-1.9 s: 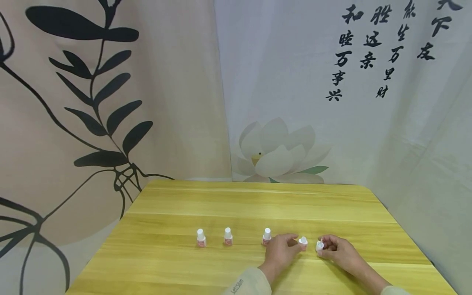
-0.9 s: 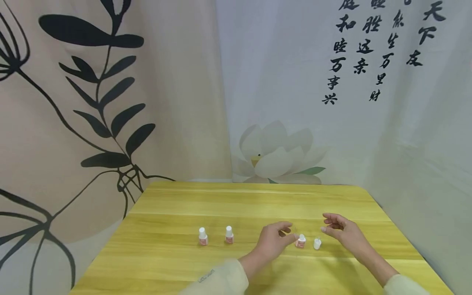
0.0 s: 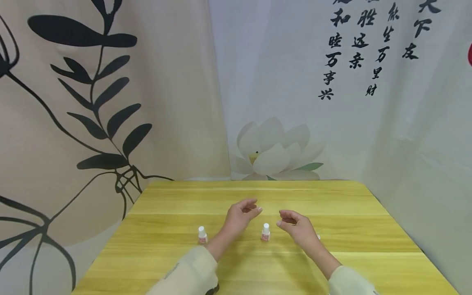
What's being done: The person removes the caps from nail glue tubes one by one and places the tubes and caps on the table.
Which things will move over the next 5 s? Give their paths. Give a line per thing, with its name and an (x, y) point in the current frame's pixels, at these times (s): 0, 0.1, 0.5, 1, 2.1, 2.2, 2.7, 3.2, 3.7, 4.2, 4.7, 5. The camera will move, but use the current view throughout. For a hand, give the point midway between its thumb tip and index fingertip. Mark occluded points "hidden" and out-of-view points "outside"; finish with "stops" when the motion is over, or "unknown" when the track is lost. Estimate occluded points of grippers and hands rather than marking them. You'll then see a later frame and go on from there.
left hand: (256, 204) (255, 206) (259, 215) (259, 222) (261, 223) (261, 223) (263, 225) stops
right hand: (274, 217) (271, 220) (264, 230) (262, 233) stops

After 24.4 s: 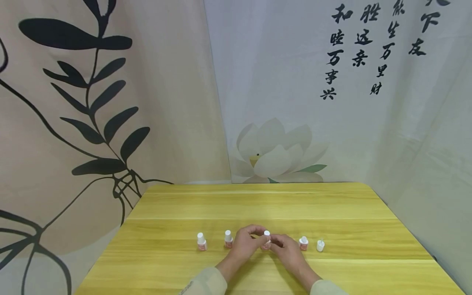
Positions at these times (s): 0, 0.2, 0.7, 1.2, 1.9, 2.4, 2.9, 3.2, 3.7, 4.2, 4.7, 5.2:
white nail glue cap with brush: (267, 234) (267, 234) (266, 230) (265, 227) (263, 224) (260, 223) (259, 222) stops
left hand: (264, 234) (264, 233) (264, 229) (262, 227) (261, 224) (257, 222) stops

